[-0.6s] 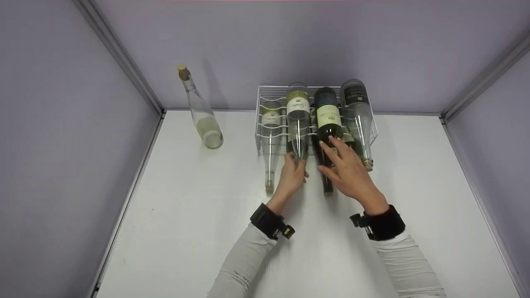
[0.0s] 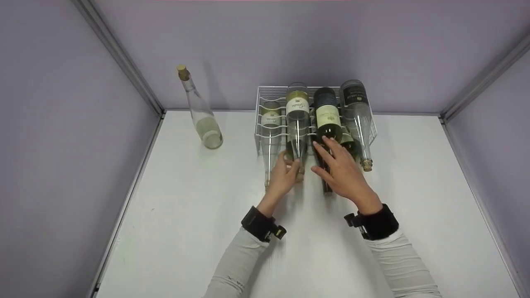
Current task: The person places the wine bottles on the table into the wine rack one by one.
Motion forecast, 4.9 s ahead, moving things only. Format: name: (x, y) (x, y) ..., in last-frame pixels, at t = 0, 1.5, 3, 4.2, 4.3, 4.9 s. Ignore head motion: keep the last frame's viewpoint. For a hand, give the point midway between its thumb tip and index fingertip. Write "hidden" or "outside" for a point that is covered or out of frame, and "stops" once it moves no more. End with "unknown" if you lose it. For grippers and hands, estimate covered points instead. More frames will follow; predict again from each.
clear wine bottle with white and gold label: (202, 114) (202, 114) (203, 117) (226, 130) (229, 131) (241, 140)
left hand: (290, 154) (197, 122) (202, 114) (226, 128) (229, 130) (242, 141)
right hand: (313, 156) (275, 163) (260, 170) (264, 160) (265, 158) (270, 154)

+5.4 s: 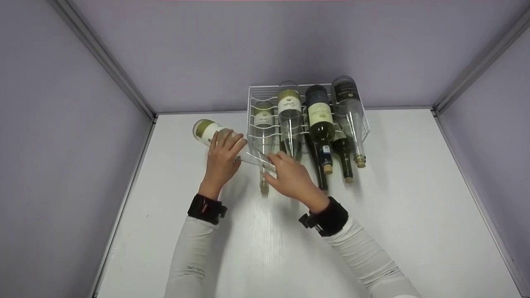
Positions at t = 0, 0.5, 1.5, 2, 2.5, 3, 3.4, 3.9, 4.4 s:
clear wine bottle with white and gold label: (232, 145) (236, 146) (241, 137) (253, 130) (262, 126) (267, 126) (265, 126) (264, 123) (263, 122)
left hand: (240, 148) (242, 147) (242, 151) (250, 153) (250, 153) (246, 153) (244, 154) (241, 154) (236, 157)
right hand: (263, 165) (263, 169) (264, 172) (267, 168) (270, 160) (270, 156) stops

